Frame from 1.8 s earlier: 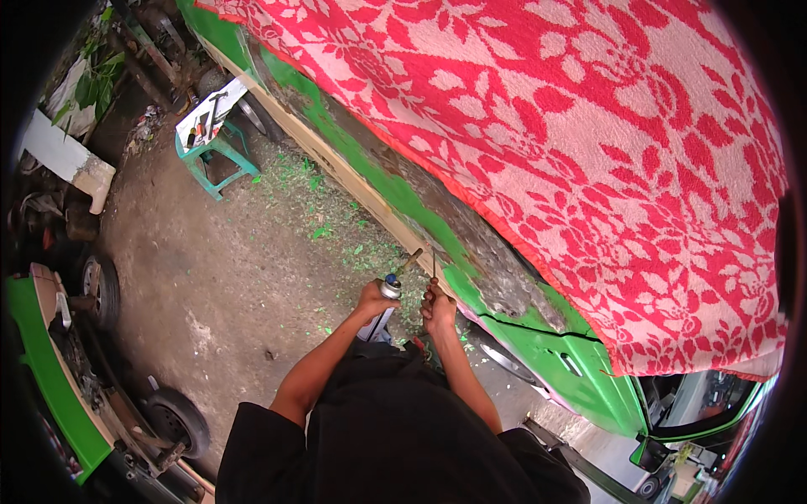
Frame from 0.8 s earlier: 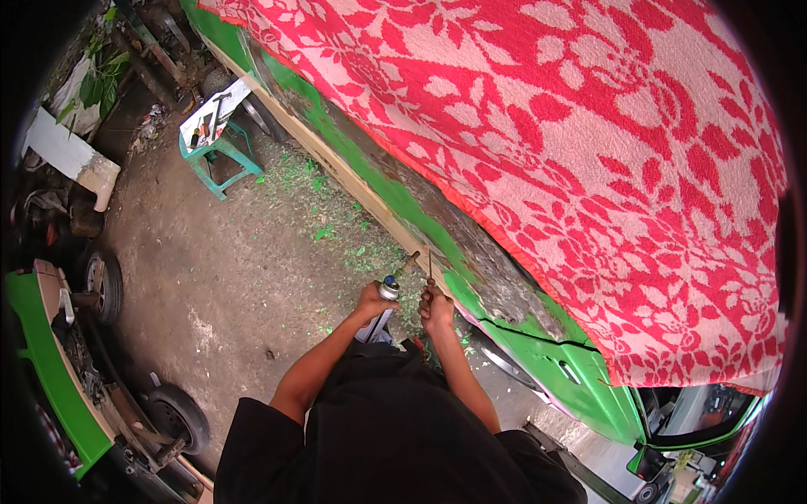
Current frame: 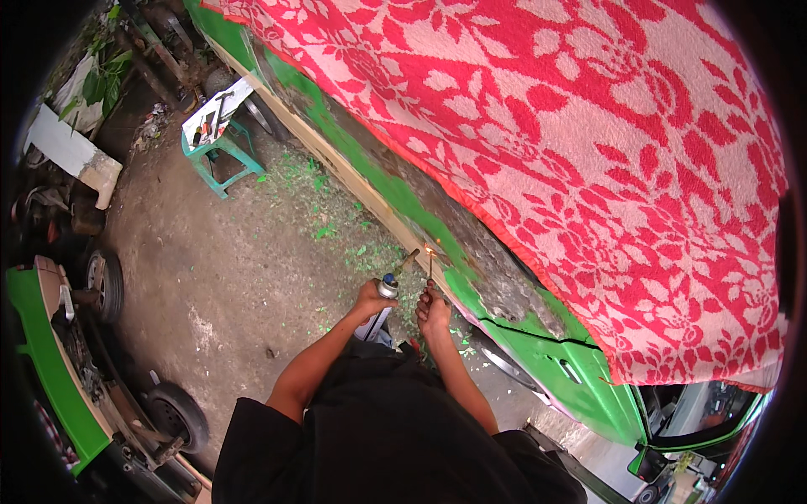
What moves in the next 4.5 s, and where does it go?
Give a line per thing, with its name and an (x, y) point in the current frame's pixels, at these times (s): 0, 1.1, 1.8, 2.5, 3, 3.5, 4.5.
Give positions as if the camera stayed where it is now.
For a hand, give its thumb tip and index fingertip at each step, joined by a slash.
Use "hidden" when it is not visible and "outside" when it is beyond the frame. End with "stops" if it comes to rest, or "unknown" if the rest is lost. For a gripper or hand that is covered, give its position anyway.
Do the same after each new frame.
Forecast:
gas canister blowtorch: (387, 290) (389, 290) (352, 288) (353, 313) (348, 320) (336, 280) (374, 293)
thin metal scraper with wooden handle: (430, 277) (433, 275) (432, 273) (430, 272) (438, 263) (431, 264) (428, 275)
left hand: (396, 304)/(386, 291) (398, 304)/(391, 295) (365, 297)/(355, 286) (370, 320)/(358, 309) (364, 328)/(354, 315) (345, 294)/(340, 280) (381, 310)/(375, 291)
right hand: (429, 286)/(429, 283) (433, 285)/(432, 280) (433, 285)/(432, 282) (428, 282)/(426, 279) (438, 263)/(435, 268) (432, 266)/(428, 270) (422, 282)/(420, 281)

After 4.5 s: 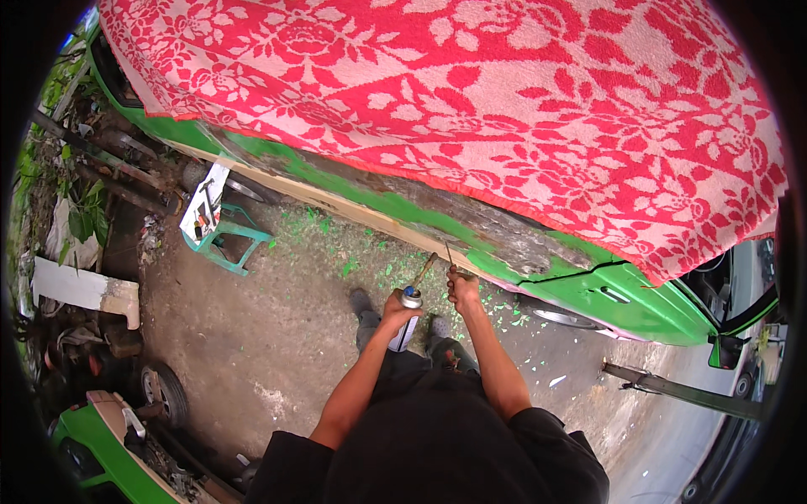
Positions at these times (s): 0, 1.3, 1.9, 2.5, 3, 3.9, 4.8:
gas canister blowtorch: (411, 301) (414, 296) (414, 292) (416, 285) (421, 286) (417, 286) (399, 286)
left hand: (423, 313)/(412, 299) (426, 305)/(412, 289) (426, 304)/(412, 289) (427, 297)/(414, 285) (431, 299)/(418, 287) (427, 298)/(412, 286) (412, 293)/(396, 285)

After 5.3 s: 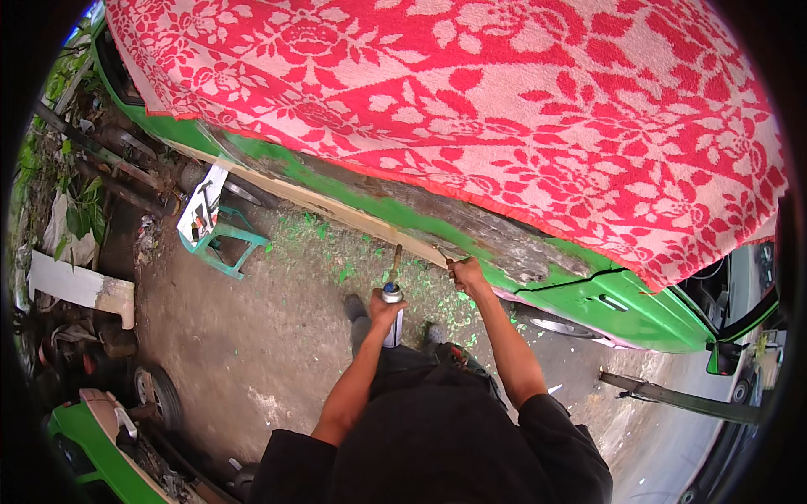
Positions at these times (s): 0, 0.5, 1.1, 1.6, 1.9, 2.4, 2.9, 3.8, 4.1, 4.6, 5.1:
gas canister blowtorch: (392, 296) (389, 300) (389, 301) (395, 301) (395, 300) (408, 295) (410, 294) (403, 295) stops
thin metal scraper with wooden handle: (448, 260) (451, 265) (434, 255) (441, 262) (457, 272) (452, 275) (447, 271) (442, 269) (442, 268) (446, 268) (439, 265)
left hand: (406, 302)/(390, 293) (404, 306)/(386, 298) (402, 309)/(386, 299) (408, 310)/(392, 299) (408, 309)/(393, 297) (419, 304)/(405, 293) (422, 304)/(406, 292) (413, 305)/(399, 291) (413, 305)/(399, 290) (408, 304)/(393, 289) (414, 303)/(400, 291)
right hand: (448, 259)/(451, 271) (451, 264)/(452, 276) (437, 260)/(436, 265) (443, 268)/(440, 267) (456, 279)/(456, 277) (452, 283)/(450, 280) (450, 277)/(445, 283) (442, 276)/(440, 275) (444, 273)/(440, 274) (446, 275)/(444, 274) (439, 272)/(438, 272)

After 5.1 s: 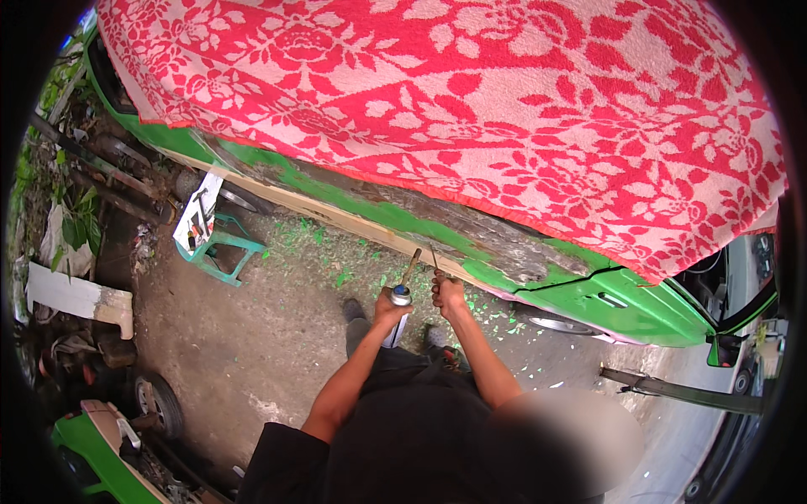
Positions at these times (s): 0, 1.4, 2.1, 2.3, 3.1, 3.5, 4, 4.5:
gas canister blowtorch: (401, 299) (401, 301) (400, 293) (397, 292) (394, 290) stops
thin metal scraper with wooden handle: (436, 268) (434, 269) (432, 265) (427, 264) (423, 262) (420, 260) (440, 268) (441, 269)
left hand: (412, 307)/(398, 295) (411, 310)/(397, 299) (410, 302)/(397, 291) (409, 303)/(397, 291) (408, 301)/(394, 288) (402, 294)/(390, 284) stops
right hand: (437, 276)/(436, 275) (435, 278)/(432, 277) (432, 274)/(430, 274) (431, 275)/(429, 274) (427, 271)/(424, 272) (422, 272)/(419, 275) (442, 277)/(439, 275) (443, 277)/(439, 276)

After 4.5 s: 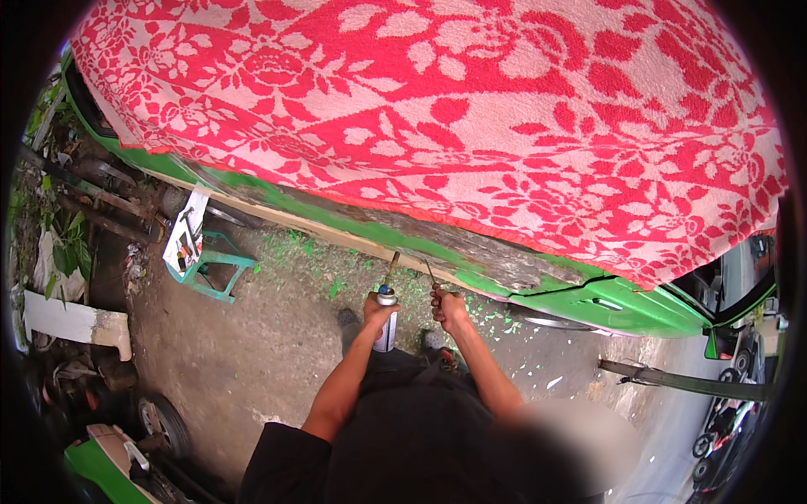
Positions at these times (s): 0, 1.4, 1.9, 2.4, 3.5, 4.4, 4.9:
thin metal scraper with wooden handle: (434, 281) (431, 282) (422, 277) (430, 280) (420, 276) stops
right hand: (436, 288)/(432, 288) (434, 290)/(430, 290) (427, 286)/(423, 287) (431, 288)/(428, 286) (424, 286)/(420, 284) (419, 278)/(416, 279) (419, 281)/(417, 282)

